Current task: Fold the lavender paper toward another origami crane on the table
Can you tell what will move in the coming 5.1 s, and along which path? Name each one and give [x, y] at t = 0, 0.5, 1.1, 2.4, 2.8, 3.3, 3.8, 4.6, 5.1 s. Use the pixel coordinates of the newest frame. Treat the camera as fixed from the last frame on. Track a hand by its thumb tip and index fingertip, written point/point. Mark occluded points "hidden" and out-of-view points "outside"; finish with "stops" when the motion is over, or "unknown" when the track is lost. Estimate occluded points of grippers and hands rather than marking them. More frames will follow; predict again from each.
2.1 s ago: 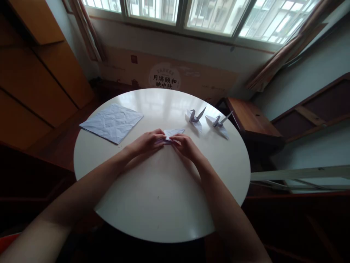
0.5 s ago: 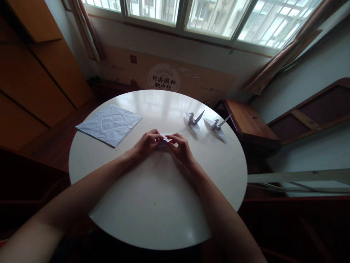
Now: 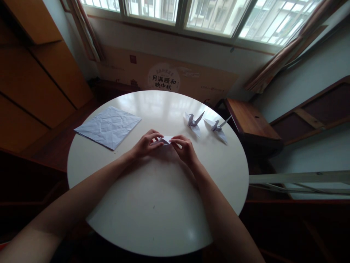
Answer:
partly folded lavender origami paper: [165, 141] [168, 138] [171, 133] [172, 146] [171, 144] [171, 143] [170, 142] [171, 142] [170, 145]
left hand: [163, 144]/[164, 139] [159, 136]/[159, 137] [155, 130]/[157, 129] [165, 149]/[168, 150] [162, 150]/[164, 147] [161, 149]/[165, 149] [161, 148]/[162, 150] [161, 149]/[165, 146] [162, 148]/[166, 147]
right hand: [171, 142]/[168, 143] [179, 136]/[175, 136] [186, 133]/[184, 132] [170, 150]/[173, 134] [177, 141]/[176, 129] [173, 144]/[170, 137] [173, 140]/[172, 138] [185, 134]/[185, 126] [176, 143]/[174, 135]

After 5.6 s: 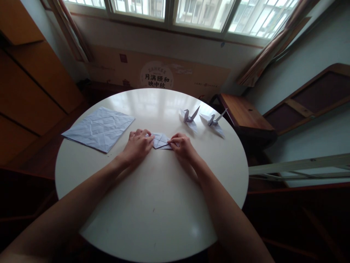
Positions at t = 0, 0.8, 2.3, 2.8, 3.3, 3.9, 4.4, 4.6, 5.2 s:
partly folded lavender origami paper: [161, 141] [161, 145] [161, 140] [164, 139] [166, 140] [163, 135] [168, 146] [164, 140] [167, 137]
left hand: [154, 142]/[155, 140] [154, 137]/[157, 138] [157, 131]/[159, 136] [160, 133]/[164, 135] [161, 143]/[163, 128] [160, 134]/[155, 123] [161, 143]/[159, 134] [159, 138]/[154, 130] [163, 143]/[164, 142]
right hand: [170, 143]/[166, 144] [168, 141]/[166, 134] [167, 139]/[166, 132] [169, 133]/[169, 134] [171, 132]/[170, 131] [170, 135]/[168, 129] [177, 139]/[171, 138] [177, 134]/[173, 129] [178, 132]/[175, 133]

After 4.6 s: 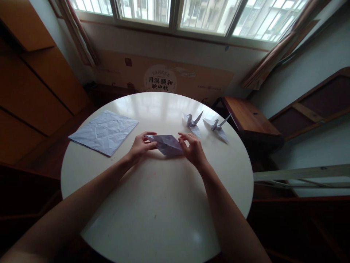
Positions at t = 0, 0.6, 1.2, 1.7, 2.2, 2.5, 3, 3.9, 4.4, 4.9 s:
partly folded lavender origami paper: [167, 145] [170, 143] [169, 146] [167, 152] [159, 136] [160, 136] [162, 142] [169, 144] [170, 143] [164, 144]
left hand: [162, 143]/[157, 135] [166, 149]/[167, 147] [165, 160]/[171, 158] [163, 156]/[167, 147] [161, 138]/[161, 138] [157, 133]/[161, 136] [159, 141]/[162, 137] [162, 144]/[159, 128] [165, 148]/[162, 131] [158, 142]/[160, 135]
right hand: [179, 139]/[176, 134] [181, 137]/[178, 138] [177, 148]/[168, 138] [171, 149]/[165, 143] [174, 138]/[174, 130] [170, 142]/[169, 133] [173, 137]/[165, 149] [172, 141]/[173, 134] [175, 138]/[174, 137] [173, 145]/[168, 141]

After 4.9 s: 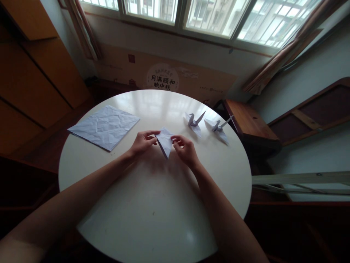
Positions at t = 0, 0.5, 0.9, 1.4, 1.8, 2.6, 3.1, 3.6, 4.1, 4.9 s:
partly folded lavender origami paper: [165, 142] [163, 146] [164, 147] [153, 124] [167, 143] [166, 144] [164, 144] [166, 142] [165, 147] [167, 148]
left hand: [159, 140]/[161, 132] [162, 141]/[161, 129] [161, 144]/[165, 141] [147, 124]/[146, 117] [160, 143]/[167, 139] [164, 153]/[167, 146] [158, 148]/[168, 145] [162, 160]/[168, 144] [164, 146]/[165, 147] [162, 141]/[166, 141]
right hand: [174, 143]/[169, 139] [172, 143]/[170, 133] [173, 144]/[169, 138] [177, 137]/[181, 126] [176, 142]/[169, 138] [170, 142]/[171, 151] [168, 157]/[166, 148] [174, 145]/[173, 146] [168, 150]/[166, 148] [173, 146]/[170, 148]

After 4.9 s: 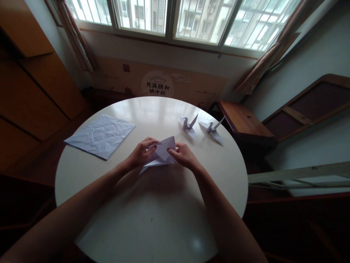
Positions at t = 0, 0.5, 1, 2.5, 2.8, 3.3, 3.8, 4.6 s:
partly folded lavender origami paper: [163, 152] [166, 145] [159, 141] [155, 145] stops
left hand: [158, 146]/[161, 146] [166, 157]/[170, 152] [151, 151]/[157, 154] [154, 151]/[162, 145] [158, 153]/[162, 144] [157, 153]/[161, 144] unknown
right hand: [168, 150]/[166, 152] [173, 141]/[171, 148] [172, 144]/[173, 134] [166, 150]/[161, 149] [168, 150]/[162, 144] [165, 153]/[162, 144] stops

